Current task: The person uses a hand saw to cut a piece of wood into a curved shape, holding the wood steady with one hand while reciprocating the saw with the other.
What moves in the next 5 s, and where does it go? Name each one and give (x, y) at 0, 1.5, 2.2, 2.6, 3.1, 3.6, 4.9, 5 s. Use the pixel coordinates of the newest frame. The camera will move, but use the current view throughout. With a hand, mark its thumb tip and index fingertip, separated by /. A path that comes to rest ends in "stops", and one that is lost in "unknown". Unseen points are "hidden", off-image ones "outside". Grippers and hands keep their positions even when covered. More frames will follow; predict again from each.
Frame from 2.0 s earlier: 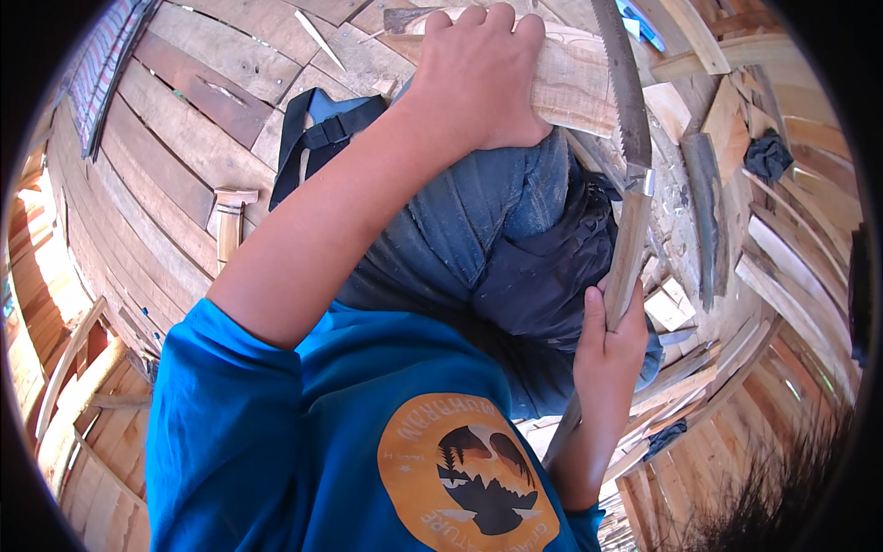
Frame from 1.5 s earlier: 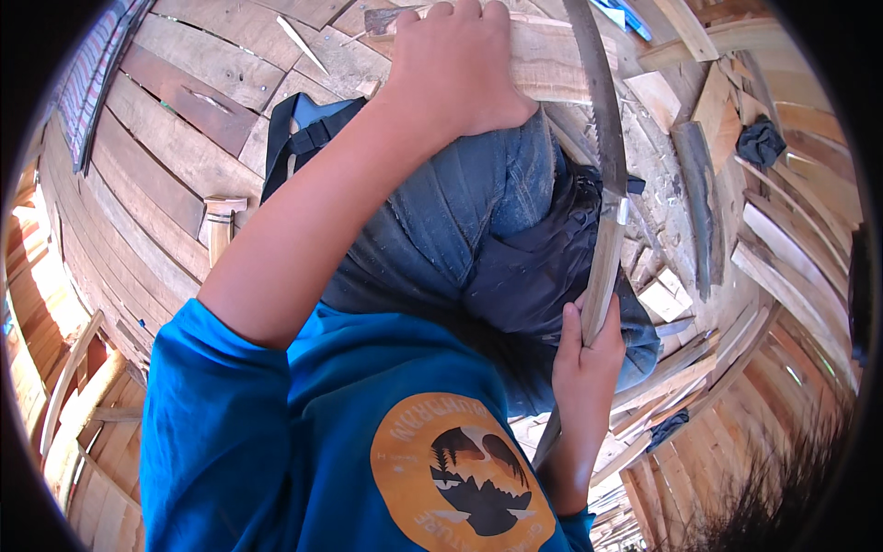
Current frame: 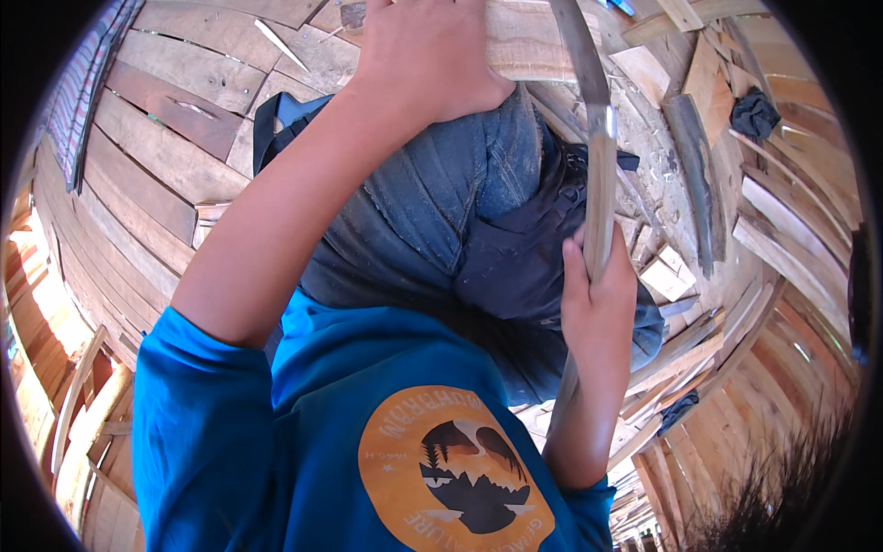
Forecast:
hand saw with long wooden handle: (602, 127) (600, 103) (600, 184) (604, 191) (599, 105) (594, 133) (604, 176) (599, 107)
left hand: (499, 61)/(461, 5) (499, 57)/outside (498, 57)/outside stops
right hand: (574, 239)/(583, 231) (575, 225)/(583, 213) (569, 280)/(576, 279) (573, 287)/(580, 283) (573, 222)/(586, 215) (573, 244)/(579, 235) (573, 283)/(581, 276) (575, 238)/(583, 230)

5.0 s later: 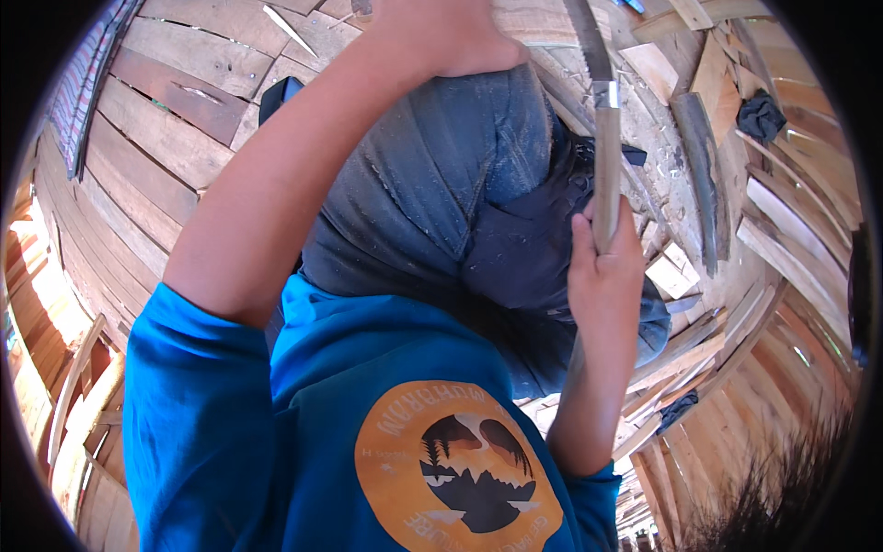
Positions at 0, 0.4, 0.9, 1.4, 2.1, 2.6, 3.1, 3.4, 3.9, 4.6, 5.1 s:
hand saw with long wooden handle: (607, 101) (608, 103) (608, 164) (614, 201) (603, 199) (607, 142) (597, 118) (604, 130) (601, 167) (594, 131) (603, 142)
short pale wooden board: (524, 19) (526, 19) (523, 20) (528, 25) (524, 28) (529, 27) (524, 25) (528, 26) (529, 27) (525, 29) (532, 36)
left hand: (506, 42)/outside (507, 46)/outside (502, 45)/outside (508, 50)/outside (510, 46)/outside (509, 44)/outside (510, 48)/(458, 1) (510, 44)/outside (507, 46)/outside (506, 55)/(459, 5) (512, 60)/(475, 1)
right hand: (583, 230)/(591, 223) (575, 231)/(585, 227) (572, 278)/(580, 274) (573, 289)/(581, 286) (559, 293)/(566, 288) (567, 247)/(574, 240) (561, 234)/(570, 229) (573, 237)/(581, 234) (564, 274)/(571, 273) (563, 242)/(571, 238) (569, 252)/(578, 247)

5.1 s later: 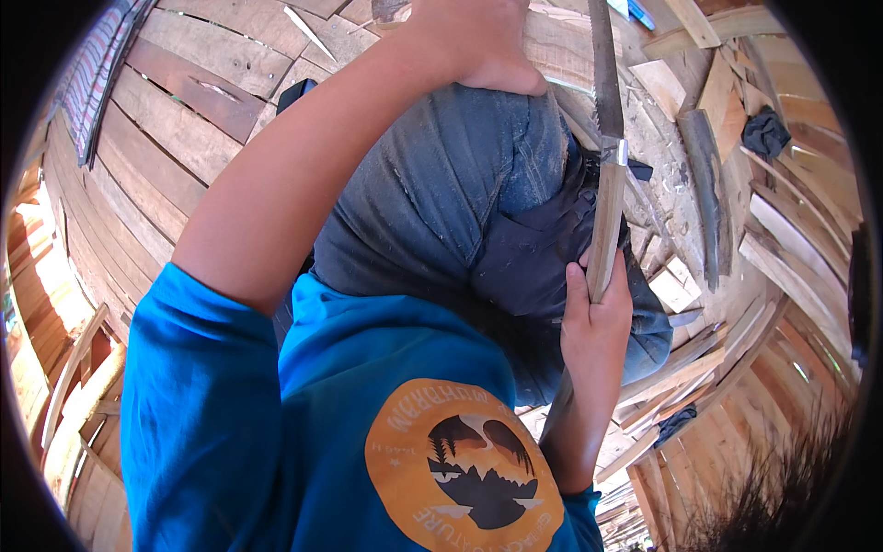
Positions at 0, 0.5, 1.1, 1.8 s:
hand saw with long wooden handle: (614, 155) (602, 213) (617, 310) (690, 335)
short pale wooden board: (549, 48) (552, 41) (610, 58) (696, 110)
left hand: (529, 71)/(495, 11) (537, 73)/(488, 14) (596, 109)/(570, 30) (683, 151)/(660, 81)
right hand: (578, 260)/(587, 256) (560, 303)/(567, 297) (577, 382)/(583, 379) (632, 366)/(627, 367)

